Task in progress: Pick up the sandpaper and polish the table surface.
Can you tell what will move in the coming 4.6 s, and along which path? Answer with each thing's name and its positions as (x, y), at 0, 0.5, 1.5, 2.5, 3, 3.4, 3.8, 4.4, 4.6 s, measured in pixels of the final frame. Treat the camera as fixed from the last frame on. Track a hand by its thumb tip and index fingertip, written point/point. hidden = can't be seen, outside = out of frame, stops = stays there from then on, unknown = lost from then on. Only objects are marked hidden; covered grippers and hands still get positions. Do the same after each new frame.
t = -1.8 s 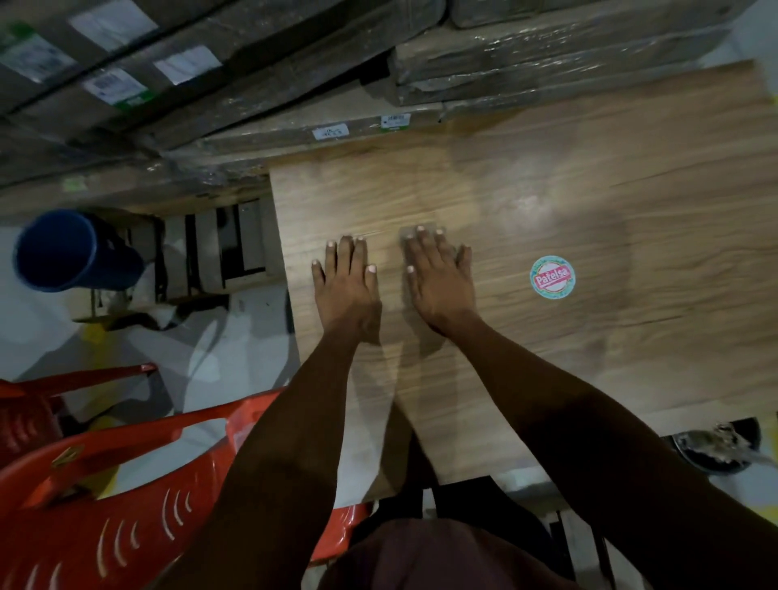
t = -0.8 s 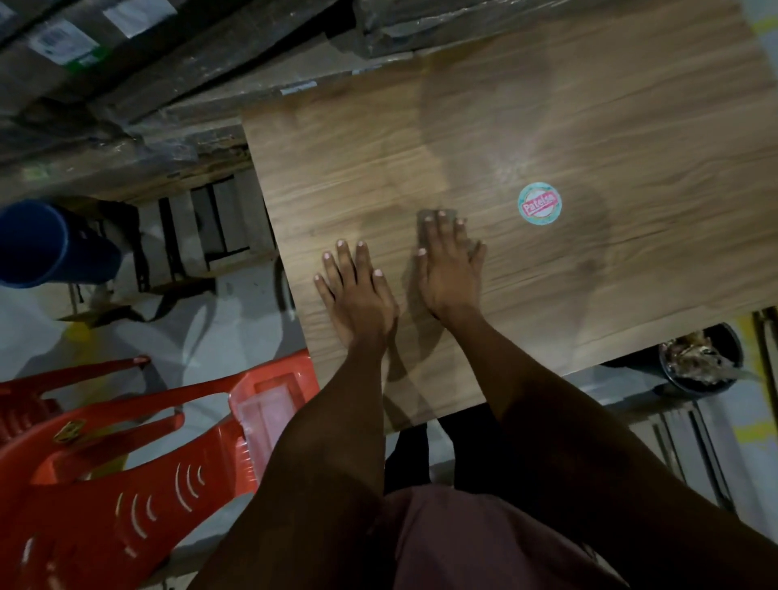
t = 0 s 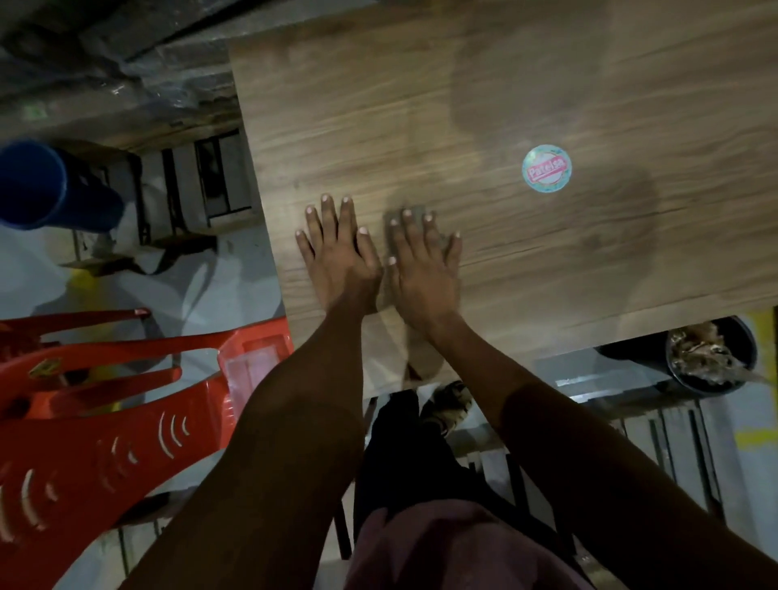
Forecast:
small grey-brown sandpaper piece: (410, 226) (413, 257) (440, 321) (510, 332) (516, 322) (490, 317) (501, 287) (464, 246) (502, 213)
left hand: (358, 232)/(343, 202) (360, 233)/(343, 203) (366, 240)/(358, 228) (490, 355)/(482, 326) (443, 310)/(424, 276) (440, 305)/(423, 275) (424, 251)/(405, 259) (408, 187)/(386, 181) (408, 190)/(380, 164)
right hand: (396, 259)/(401, 220) (404, 289)/(407, 250) (424, 352)/(431, 311) (516, 353)/(531, 311) (505, 354)/(507, 311) (481, 352)/(482, 309) (483, 316)/(495, 277) (451, 280)/(457, 241) (482, 243)/(500, 208)

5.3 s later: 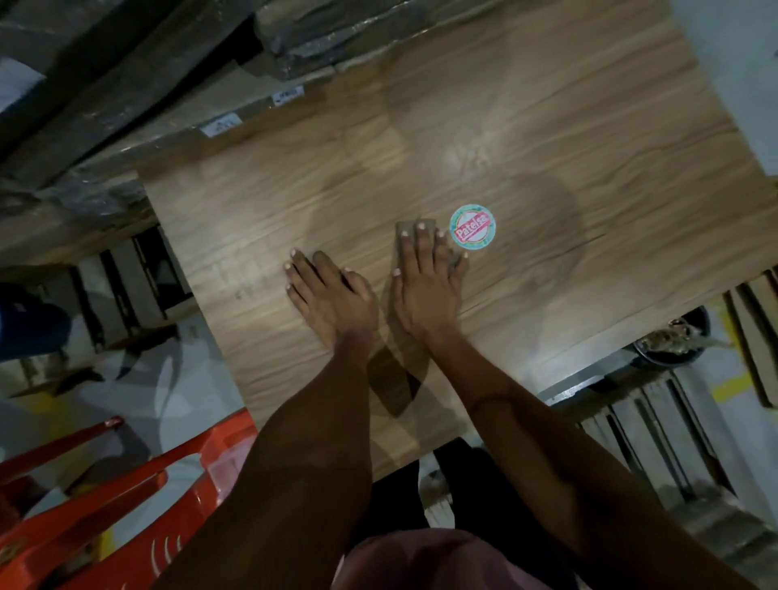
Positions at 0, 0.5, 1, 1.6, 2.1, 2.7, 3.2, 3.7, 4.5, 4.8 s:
small grey-brown sandpaper piece: (416, 240) (388, 220) (372, 192) (337, 157) (329, 117) (361, 81) (388, 71) (400, 90) (405, 148) (432, 153)
left hand: (345, 275)/(316, 258) (348, 277)/(321, 250) (333, 227)/(304, 228) (333, 226)/(301, 224) (334, 226)/(302, 225) (333, 226)/(302, 225) (333, 224)/(303, 222) (335, 226)/(302, 222) (371, 228)/(347, 212) (400, 240)/(378, 215)
right hand: (402, 272)/(411, 234) (382, 259)/(380, 217) (370, 229)/(367, 191) (341, 188)/(329, 156) (332, 148)/(323, 116) (353, 106)/(353, 75) (378, 97)/(380, 66) (390, 117)/(392, 87) (405, 184)/(400, 146) (420, 187)/(425, 151)

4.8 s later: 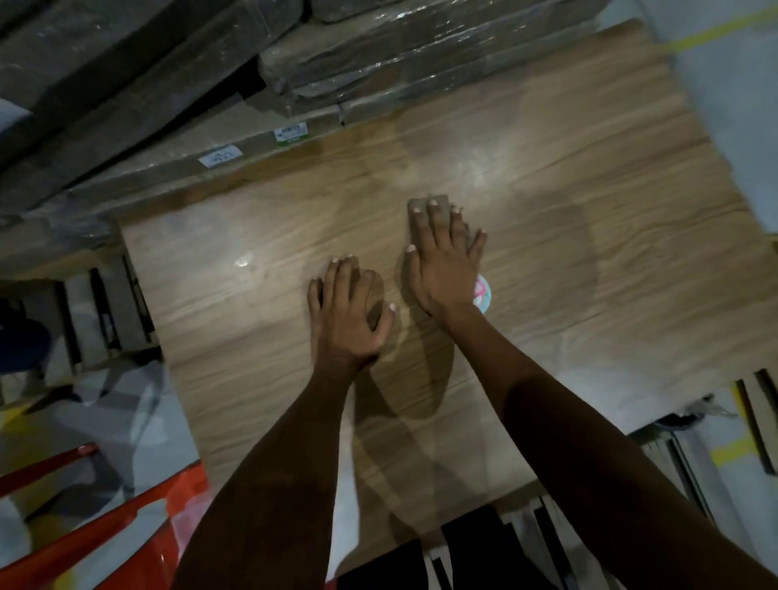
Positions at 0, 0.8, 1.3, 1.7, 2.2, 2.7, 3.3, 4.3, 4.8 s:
small grey-brown sandpaper piece: (428, 215) (479, 270) (481, 289) (477, 309) (490, 340) (510, 369) (521, 406) (571, 410) (554, 410)
left hand: (388, 306)/(367, 276) (406, 340)/(382, 313) (406, 339)/(381, 312) (406, 339)/(382, 314) (406, 339)/(381, 313) (406, 339)/(382, 314) (407, 340)/(379, 313) (414, 343)/(387, 321) (449, 336)/(409, 318)
right hand: (413, 249)/(421, 212) (466, 305)/(470, 263) (471, 324)/(474, 282) (471, 344)/(469, 303) (482, 372)/(483, 331) (498, 406)/(502, 364) (507, 442)/(513, 398) (555, 445)/(563, 402) (545, 450)/(547, 404)

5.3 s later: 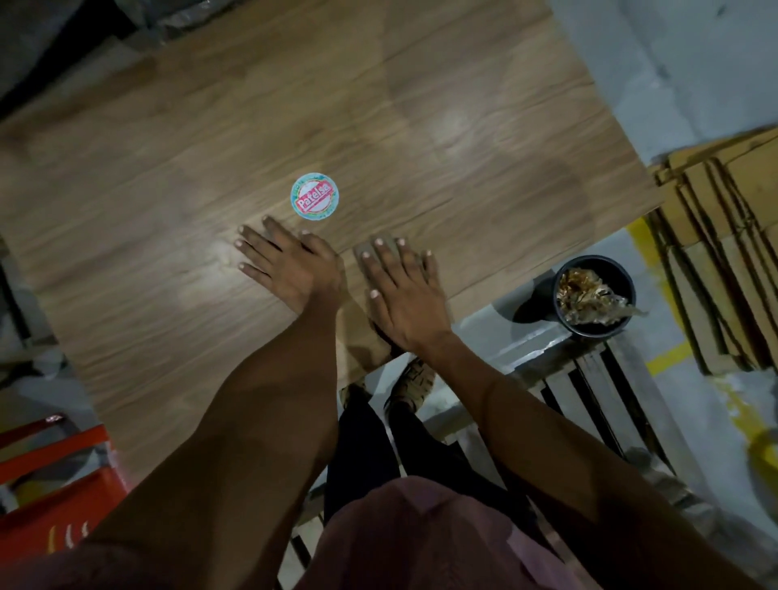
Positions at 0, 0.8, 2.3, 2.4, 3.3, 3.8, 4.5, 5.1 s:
small grey-brown sandpaper piece: (378, 255) (380, 189) (335, 126) (316, 134) (305, 109) (285, 68) (266, 31) (241, 36)
left hand: (303, 238)/(263, 225) (303, 237)/(264, 224) (305, 239)/(262, 224) (306, 240)/(264, 226) (269, 162)/(234, 136) stops
right hand: (376, 289)/(372, 251) (370, 225)/(375, 186) (328, 164)/(329, 124) (319, 170)/(313, 134) (313, 145)/(302, 107) (288, 103)/(280, 66) (250, 62)/(252, 27) (245, 66)/(234, 37)

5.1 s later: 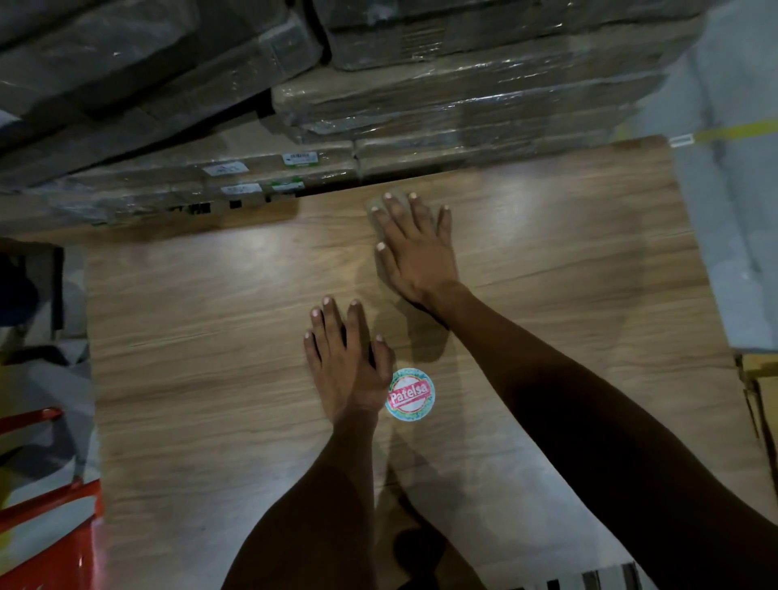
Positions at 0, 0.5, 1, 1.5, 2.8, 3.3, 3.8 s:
small grey-brown sandpaper piece: (391, 212) (440, 190) (442, 225) (460, 254) (495, 324) (495, 374) (502, 410)
left hand: (374, 339)/(349, 304) (373, 339)/(348, 304) (372, 339)/(349, 304) (374, 341)/(350, 304) (372, 340)/(349, 307) (375, 341)/(350, 307) (396, 366)/(391, 357)
right hand: (385, 242)/(383, 207) (421, 214)/(432, 183) (428, 252)/(434, 219) (443, 284)/(452, 249) (469, 350)/(489, 315) (470, 402)/(493, 365) (476, 440)/(495, 400)

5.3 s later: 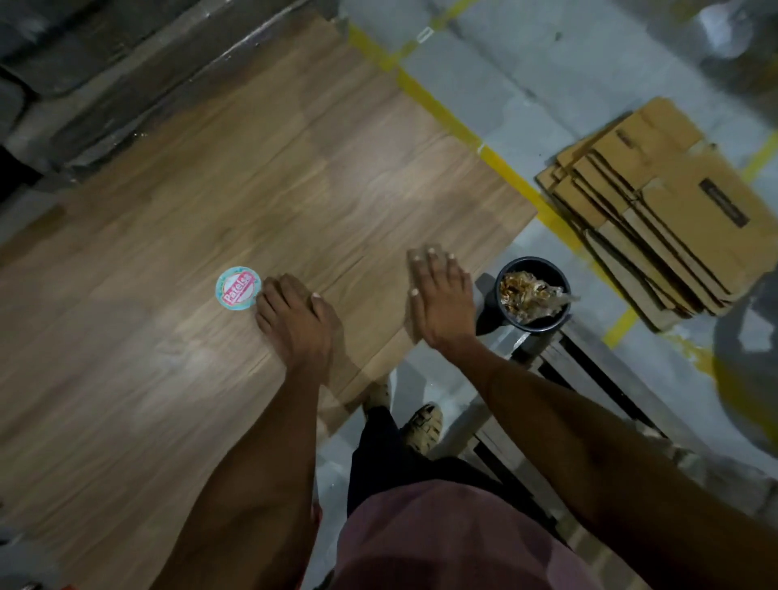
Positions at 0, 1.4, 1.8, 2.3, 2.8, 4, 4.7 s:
small grey-brown sandpaper piece: (428, 265) (317, 138) (281, 106) (242, 91) (240, 87) (362, 107) (420, 176)
left hand: (313, 299)/(283, 284) (250, 186)/(218, 195) (250, 188)/(218, 196) (269, 188)/(237, 186) (269, 184)/(239, 180) (262, 183)/(237, 178) (323, 201)/(316, 182)
right hand: (416, 289)/(421, 254) (312, 163)/(311, 135) (277, 130)/(275, 104) (239, 117)/(232, 93) (252, 110)/(235, 86) (356, 134)/(356, 106) (414, 202)/(416, 171)

